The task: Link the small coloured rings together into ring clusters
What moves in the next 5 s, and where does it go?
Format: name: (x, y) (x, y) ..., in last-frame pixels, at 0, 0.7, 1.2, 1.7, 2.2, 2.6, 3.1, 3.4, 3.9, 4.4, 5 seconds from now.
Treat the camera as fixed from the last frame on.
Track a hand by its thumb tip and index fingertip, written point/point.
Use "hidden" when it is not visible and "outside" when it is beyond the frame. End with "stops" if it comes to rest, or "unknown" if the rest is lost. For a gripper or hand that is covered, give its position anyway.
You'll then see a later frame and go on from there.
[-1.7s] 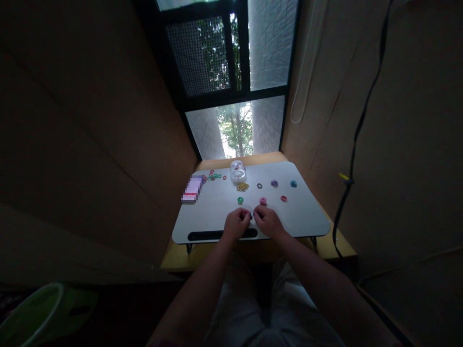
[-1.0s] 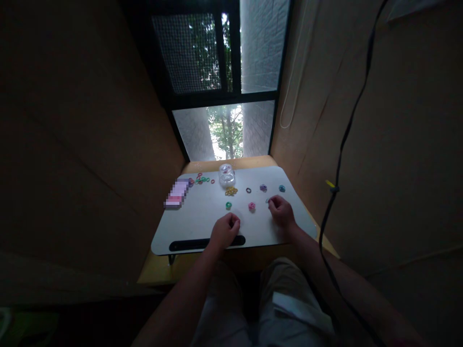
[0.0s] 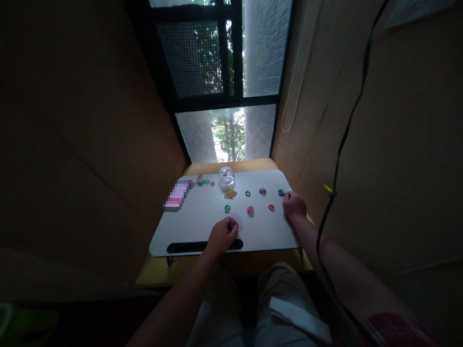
small red ring: (212, 183) (212, 183) (212, 183) (212, 183) (213, 194) (210, 208) (244, 219) (246, 222) stops
left hand: (237, 227)/(236, 229) (233, 224)/(233, 226) (212, 210)/(212, 209) (219, 196)/(217, 187) (213, 195)/(214, 194) (212, 207)/(213, 206) (243, 221)/(243, 219) (244, 226)/(244, 225) (241, 223)/(240, 222) (245, 227)/(244, 225) (242, 226)/(242, 223)
right hand: (287, 195)/(285, 198) (258, 229)/(261, 236) (247, 227)/(250, 233) (246, 230)/(249, 234) (245, 230)/(248, 232) (245, 229)/(248, 232) (247, 223)/(245, 219) (248, 225)/(245, 226) stops

